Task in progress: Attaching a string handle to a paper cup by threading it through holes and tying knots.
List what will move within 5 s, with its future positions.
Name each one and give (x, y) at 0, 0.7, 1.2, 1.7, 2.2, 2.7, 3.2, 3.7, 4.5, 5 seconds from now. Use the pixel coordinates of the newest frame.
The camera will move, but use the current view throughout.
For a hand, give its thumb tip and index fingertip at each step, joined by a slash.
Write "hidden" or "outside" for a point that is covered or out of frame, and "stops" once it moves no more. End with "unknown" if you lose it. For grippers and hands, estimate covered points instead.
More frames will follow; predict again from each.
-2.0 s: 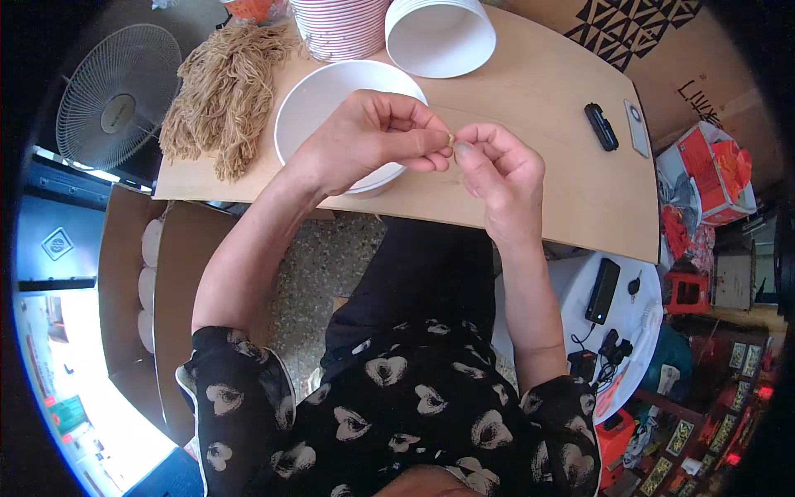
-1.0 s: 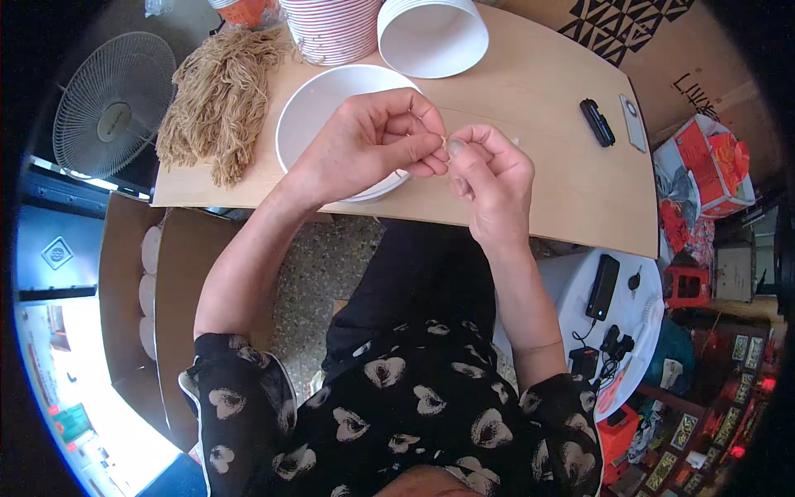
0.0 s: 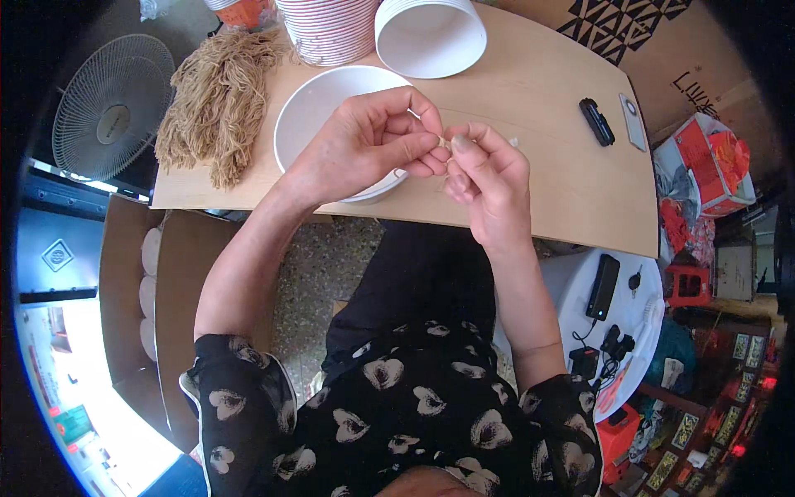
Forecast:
piece of tan twine: (445, 144) (444, 145) (447, 146) (453, 153) (461, 152) (467, 152) (455, 154) (453, 161) (485, 151) (481, 153)
left hand: (432, 138)/(439, 133) (434, 141)/(440, 136) (434, 140)/(440, 136) (434, 136)/(441, 129) (437, 149)/(439, 127) (434, 154)/(438, 131) (442, 148)/(453, 129) (434, 155)/(445, 134) (453, 135)/(465, 139) (465, 137)/(470, 161)
right hand: (462, 140)/(452, 140) (455, 141)/(448, 139) (459, 146)/(453, 145) (479, 138)/(468, 132) (475, 139)/(466, 132) (491, 135)/(488, 139) (466, 155)/(447, 159) (472, 160)/(454, 174) (508, 150)/(504, 154) (508, 149)/(504, 145)

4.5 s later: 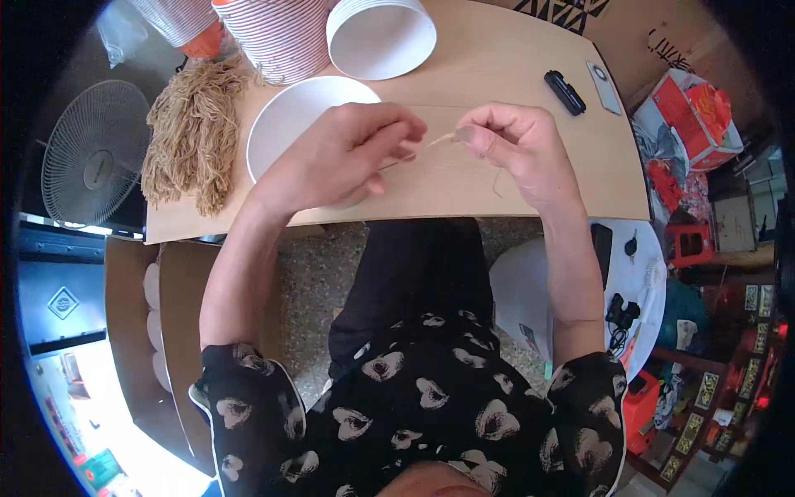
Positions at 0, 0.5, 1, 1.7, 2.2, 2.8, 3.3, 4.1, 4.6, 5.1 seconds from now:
piece of tan twine: (441, 139) (437, 141) (429, 128) (394, 132) (406, 128) (392, 136) (392, 140) (391, 139) (395, 149) (402, 154)
left hand: (405, 129)/(421, 131) (418, 128)/(429, 151) (403, 144)/(413, 131) (384, 140)/(387, 119) (382, 136)/(387, 137) (382, 133)/(387, 150) (381, 142)/(390, 151) (380, 141)/(390, 145) (383, 157)/(393, 149) (392, 157)/(399, 164)
right hand: (463, 133)/(461, 138) (462, 132)/(459, 130) (447, 114)/(439, 118) (401, 123)/(406, 135) (430, 99)/(414, 95) (405, 151)/(408, 135) (399, 149)/(395, 128) (401, 145)/(395, 134) (408, 152)/(403, 145) (417, 146)/(409, 146)

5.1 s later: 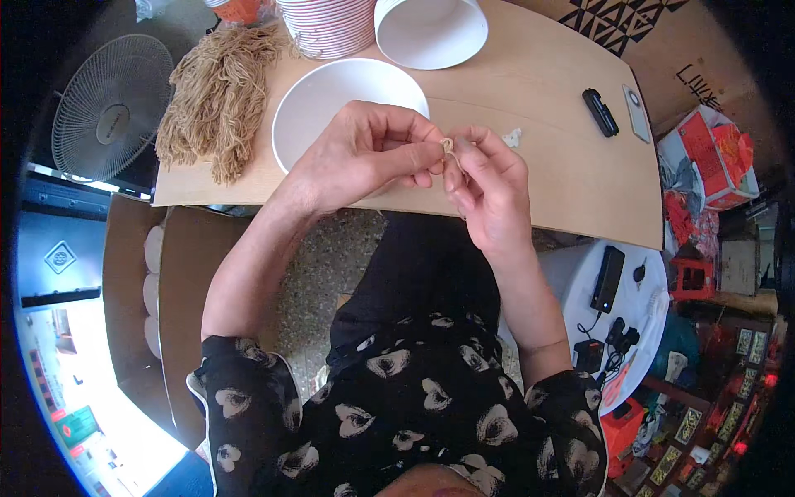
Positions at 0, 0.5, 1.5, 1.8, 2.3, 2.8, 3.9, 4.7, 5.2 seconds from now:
orange and white paper cup: (350, 118) (350, 118) (350, 118) (350, 118) (350, 118) (350, 118) (372, 107) (354, 127) (335, 108)
piece of tan twine: (448, 149) (444, 155) (461, 151) (459, 150) (452, 161) (461, 162) (487, 135) (470, 216) (368, 187)
left hand: (440, 151)/(443, 159) (436, 156)/(434, 162) (437, 151)/(443, 147) (435, 154)/(446, 145) (435, 150)/(442, 151) (446, 165)/(445, 166) (398, 167)/(395, 160) (326, 70)/(352, 48) (507, 237)/(516, 186)
right hand: (464, 144)/(455, 142) (457, 152)/(450, 141) (484, 141)/(474, 136) (486, 137)/(477, 130) (462, 150)/(456, 167) (477, 147)/(468, 164) (578, 123)/(567, 114) (564, 245)/(550, 241) (490, 258)/(480, 245)

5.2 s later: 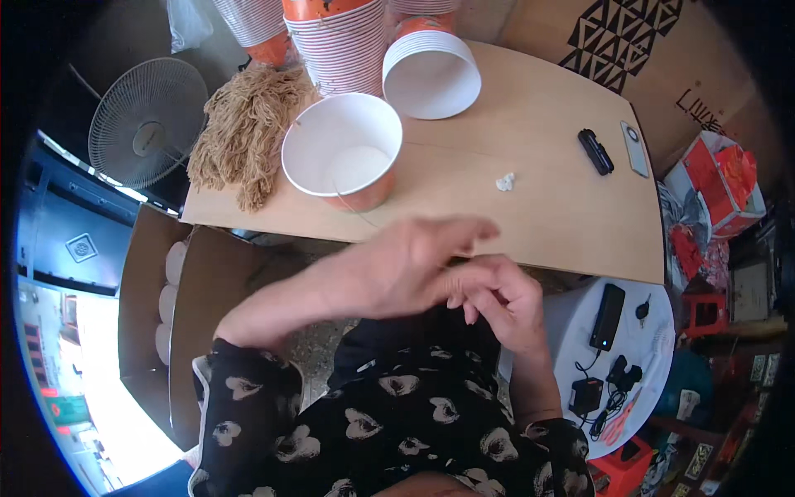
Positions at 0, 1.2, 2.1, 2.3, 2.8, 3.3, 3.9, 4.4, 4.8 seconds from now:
orange and white paper cup: (344, 152) (344, 152) (344, 152) (344, 152) (344, 152) (365, 149) (365, 143) stops
piece of tan twine: (366, 220) (379, 231) (355, 204) (357, 207) (341, 198) (303, 184) (332, 155) (330, 157) (335, 153)
left hand: (478, 263)/(488, 219) (409, 275)/(412, 266) (408, 249)/(413, 249) (410, 253)/(415, 251) (320, 279)/(319, 273) (281, 238)/(275, 230) (352, 202)/(346, 200) (351, 201)/(345, 199) (352, 195)/(348, 191)
right hand: (470, 286)/(462, 274) (424, 267)/(425, 272) (481, 207)/(482, 196) (422, 249)/(418, 233) (388, 219)/(386, 204) (381, 189)/(377, 179) (380, 187)/(374, 174) (378, 188)/(373, 177) (375, 165)/(367, 158)

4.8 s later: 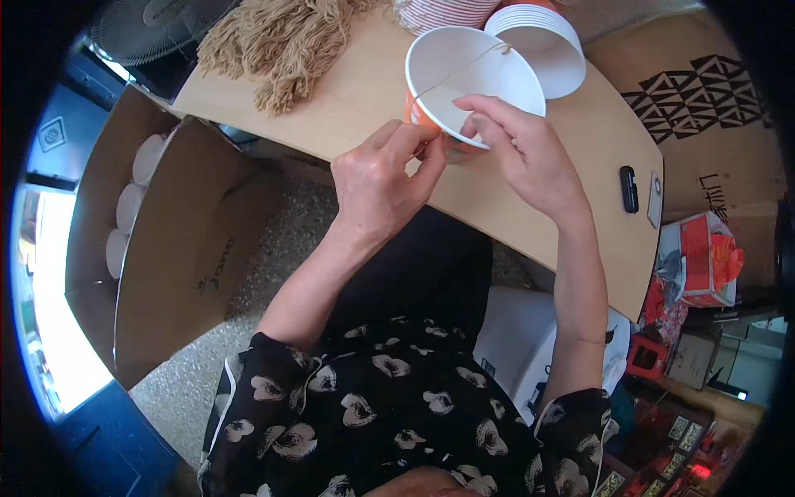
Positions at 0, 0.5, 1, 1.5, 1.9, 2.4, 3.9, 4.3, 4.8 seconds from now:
piece of tan twine: (432, 87) (429, 91) (435, 84) (467, 80) (462, 80) (476, 103) (486, 110) (477, 109) (479, 107)
left hand: (432, 143)/(430, 136) (434, 143)/(430, 136) (389, 140)/(397, 126) (482, 54)/(481, 44) (476, 58)/(480, 55) (485, 74)/(497, 61) (470, 120)/(478, 106) (465, 122)/(468, 89) (463, 115)/(464, 112)
right hand: (481, 123)/(468, 110) (462, 122)/(450, 122) (458, 118)/(456, 120) (458, 114)/(458, 111) (475, 112)/(478, 110) (486, 118)/(489, 113) (503, 105)/(490, 99) (484, 109)/(475, 116) (504, 92)/(485, 88)

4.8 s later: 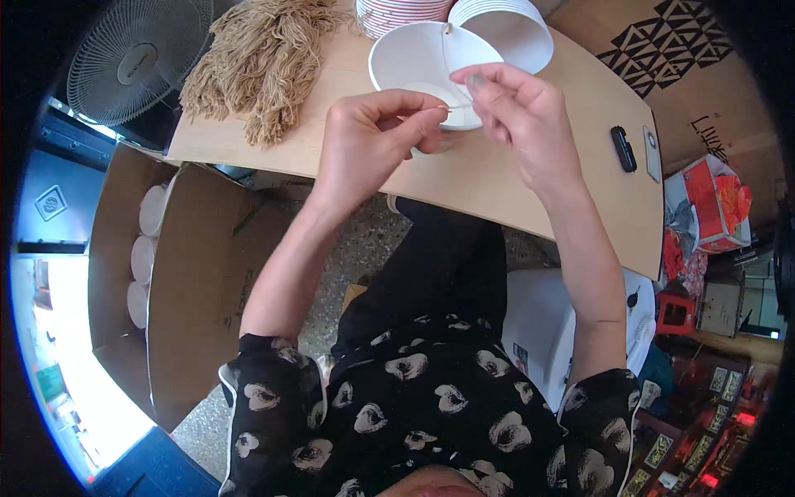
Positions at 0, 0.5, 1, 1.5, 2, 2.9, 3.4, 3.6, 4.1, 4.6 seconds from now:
orange and white paper cup: (436, 82) (436, 82) (436, 82) (436, 82) (436, 82) (446, 89) (446, 90) (445, 90) (463, 84) (475, 86)
left hand: (441, 113)/(442, 109) (435, 104)/(442, 110) (436, 109)/(444, 112) (433, 109)/(441, 113) (442, 113)/(446, 118) (447, 119)/(447, 119) (453, 116)/(453, 118) (452, 114)/(451, 117) (457, 122)/(459, 115) (458, 126)/(459, 119)
right hand: (474, 83)/(456, 83) (472, 106)/(465, 94) (466, 119)/(458, 105) (459, 121)/(448, 98) (459, 121)/(452, 102) (468, 121)/(464, 106) (471, 123)/(466, 115) (470, 120)/(465, 113) (475, 114)/(471, 111) (479, 121)/(473, 120)

